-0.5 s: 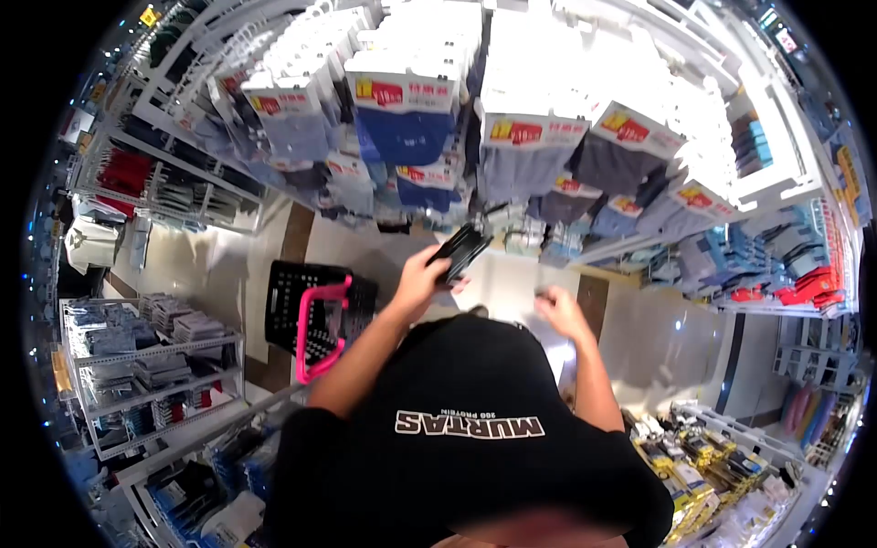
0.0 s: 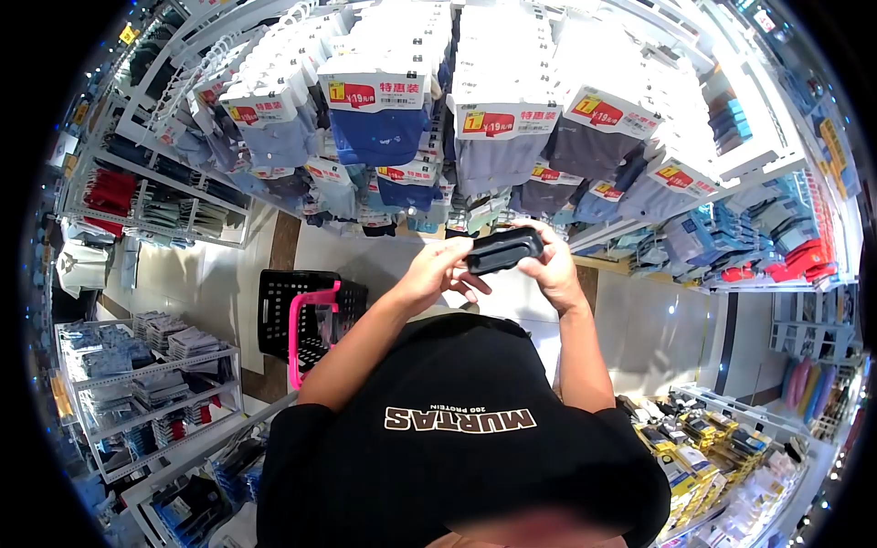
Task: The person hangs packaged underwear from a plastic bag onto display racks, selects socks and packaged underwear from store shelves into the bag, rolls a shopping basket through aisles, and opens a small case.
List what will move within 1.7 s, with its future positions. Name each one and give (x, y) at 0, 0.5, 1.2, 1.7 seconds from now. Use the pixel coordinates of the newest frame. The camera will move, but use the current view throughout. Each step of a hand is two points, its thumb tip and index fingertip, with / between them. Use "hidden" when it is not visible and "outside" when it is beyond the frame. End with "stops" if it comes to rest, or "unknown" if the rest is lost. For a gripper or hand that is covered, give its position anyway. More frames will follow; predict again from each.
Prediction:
small black case: (503, 251) (501, 247) (518, 252) (509, 286)
left hand: (467, 238)/(486, 250) (479, 267)/(478, 234) (510, 297)/(499, 255) (488, 300)/(496, 245)
right hand: (517, 265)/(517, 223) (518, 259)/(519, 224) (542, 236)/(523, 226) (520, 259)/(498, 258)

